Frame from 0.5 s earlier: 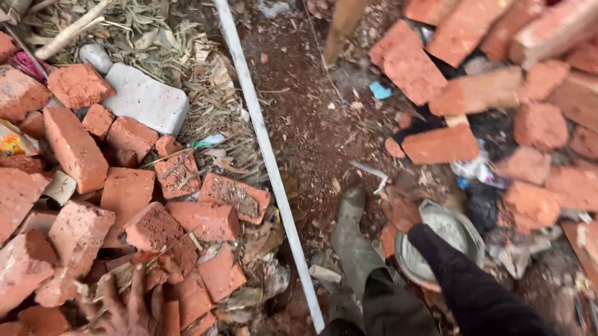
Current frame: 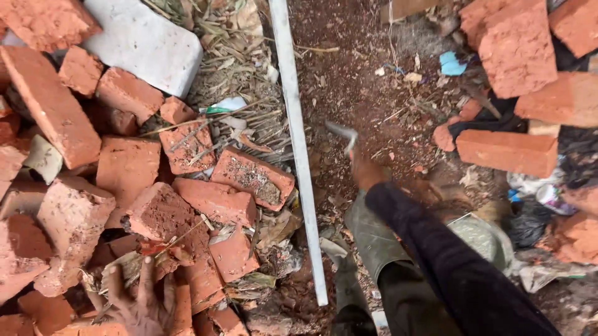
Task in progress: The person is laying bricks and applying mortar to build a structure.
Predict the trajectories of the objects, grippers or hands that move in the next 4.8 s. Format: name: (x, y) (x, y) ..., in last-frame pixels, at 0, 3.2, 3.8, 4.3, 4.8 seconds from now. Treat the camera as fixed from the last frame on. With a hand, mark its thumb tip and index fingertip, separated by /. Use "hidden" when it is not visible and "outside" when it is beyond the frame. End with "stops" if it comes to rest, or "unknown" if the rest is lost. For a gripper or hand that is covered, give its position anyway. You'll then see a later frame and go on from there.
metal trowel with orange handle: (348, 138) outside (333, 64) (550, 263) (508, 250)
grey mortar bucket: (477, 247) (477, 247) (477, 247) (477, 247) (483, 261)
left hand: (172, 278)/(151, 261) (272, 198)/(257, 198) (237, 266)/(227, 259) (339, 202)/(338, 190) (487, 242)/(475, 220)
right hand: (356, 168)/(356, 158) outside (363, 102)/(372, 102) (532, 302)/(540, 300) (492, 283)/(493, 281)

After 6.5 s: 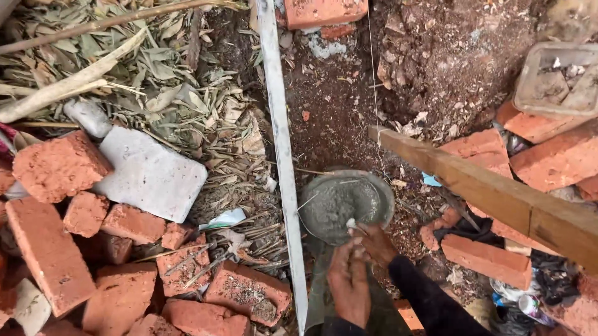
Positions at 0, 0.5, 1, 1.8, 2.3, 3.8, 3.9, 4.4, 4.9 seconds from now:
metal trowel with orange handle: (349, 218) (359, 177) (358, 86) (258, 77) (254, 67) (328, 76) (327, 74) (372, 209) (346, 220)
left hand: (356, 252)/(360, 244) (297, 225)/(300, 215) (291, 212)/(295, 205) (294, 206)/(296, 198) (297, 203)/(299, 196) (300, 191)/(299, 179) (306, 178)/(302, 166) (324, 181)/(310, 183) (305, 169)/(311, 152)
right hand: (352, 230)/(350, 232) (371, 213)/(360, 210) (351, 121)/(355, 123) (291, 95)/(289, 96) (284, 98)/(283, 91) (320, 113)/(324, 110) (321, 109)/(325, 108) (375, 233)/(378, 238) (361, 245)/(356, 242)

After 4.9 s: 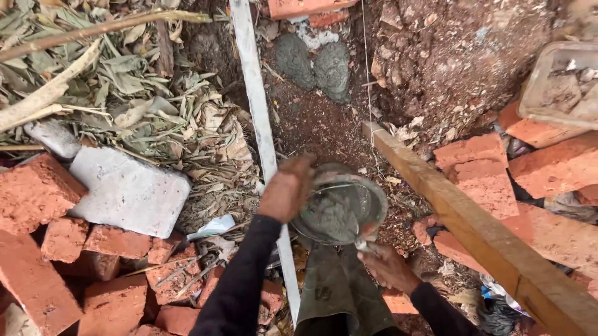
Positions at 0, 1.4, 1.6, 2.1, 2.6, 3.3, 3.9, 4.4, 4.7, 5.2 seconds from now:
metal trowel with orange handle: (346, 226) (301, 85) (315, 107) (341, 122) (355, 212) (347, 177) (308, 120) (336, 80) (316, 99) (377, 208)
left hand: (300, 177)/(306, 159) (195, 86)/(185, 59) (194, 83)/(184, 58) (192, 84)/(184, 56) (199, 75)/(188, 51) (265, 162)/(264, 142) (287, 192)/(286, 175) (302, 175)/(301, 159) (319, 186)/(318, 171) (309, 204)/(302, 188)
right hand: (362, 255)/(357, 248) (298, 99)/(298, 103) (313, 114)/(313, 117) (337, 140)/(339, 143) (361, 230)/(367, 224) (348, 216)/(339, 210) (319, 139)/(324, 138) (335, 98)/(322, 110) (327, 118)/(325, 131) (382, 231)/(384, 227)

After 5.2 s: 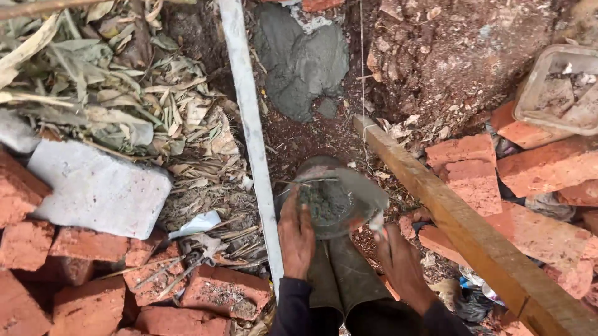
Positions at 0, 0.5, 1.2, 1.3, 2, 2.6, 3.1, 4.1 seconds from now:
metal trowel with orange handle: (368, 203) (335, 222) (356, 136) (351, 174) (369, 203) stops
red brick with chipped corner: (470, 186) (470, 186) (470, 186) (470, 186) (483, 173) (400, 240) (333, 200) (274, 32)
left hand: (301, 205)/(293, 187) (285, 205)/(277, 188) (276, 214)/(273, 194) (280, 214)/(275, 195) (356, 216)/(356, 200) (385, 291)/(384, 236) (336, 238)/(318, 200) (309, 191)/(273, 156)
right hand: (377, 233)/(378, 228) (356, 250)/(353, 237) (358, 181)/(363, 181) (364, 223)/(367, 213) (467, 199)/(489, 173) (386, 271)/(409, 219) (311, 231)/(347, 164) (264, 66)/(275, 7)

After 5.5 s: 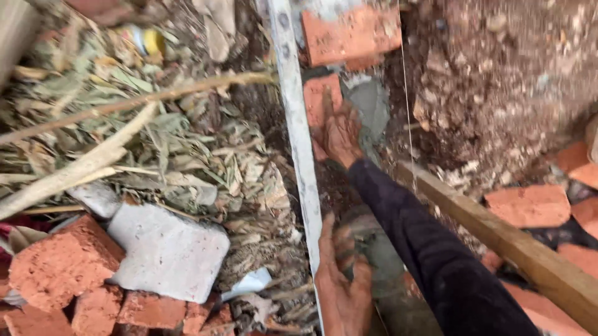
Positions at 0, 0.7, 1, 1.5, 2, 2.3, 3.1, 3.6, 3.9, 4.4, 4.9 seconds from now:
red brick with pale orange end: (579, 261) (579, 261) (579, 261) outside (498, 276) (420, 280) (360, 111) (360, 115) (362, 103) stops
left hand: (361, 253)/(327, 212) (370, 274)/(343, 229) (401, 287)/(383, 236) (425, 290)/(408, 244) (417, 290)/(401, 246) (365, 279)/(351, 243) (341, 264)/(333, 237) (345, 262)/(336, 236) (352, 266)/(339, 231) (358, 272)/(349, 232) (359, 275)/(351, 235)
right hand: (315, 123)/(330, 86) (336, 147)/(355, 114) (472, 260)/(476, 239) outside outside (437, 311)/(447, 273) (343, 136)/(367, 106) (343, 139)/(359, 113) (340, 133)/(354, 104) (349, 142)/(358, 108) (346, 137)/(360, 107)

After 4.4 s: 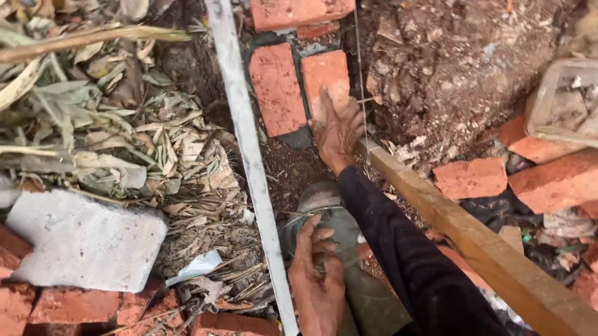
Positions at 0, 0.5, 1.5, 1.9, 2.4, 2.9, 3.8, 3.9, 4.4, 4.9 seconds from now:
red brick with pale orange end: (327, 89) (326, 87) (333, 84) (349, 90) stops
left hand: (326, 261)/(315, 220) (327, 265)/(318, 224) (304, 269)/(286, 229) (311, 107)/(271, 74) (316, 106)/(277, 60) (323, 119)/(289, 77) (321, 119)/(287, 81) (322, 117)/(285, 85) (322, 122)/(295, 85) (332, 132)/(309, 85)
right hand: (315, 125)/(323, 88) (312, 119)/(324, 87) (316, 142)/(330, 105) (358, 272)/(350, 260) (346, 273)/(338, 257) (355, 257)/(340, 250) (377, 259)/(376, 238) (381, 257)/(379, 236) (368, 247)/(368, 226) (368, 241)/(368, 225)

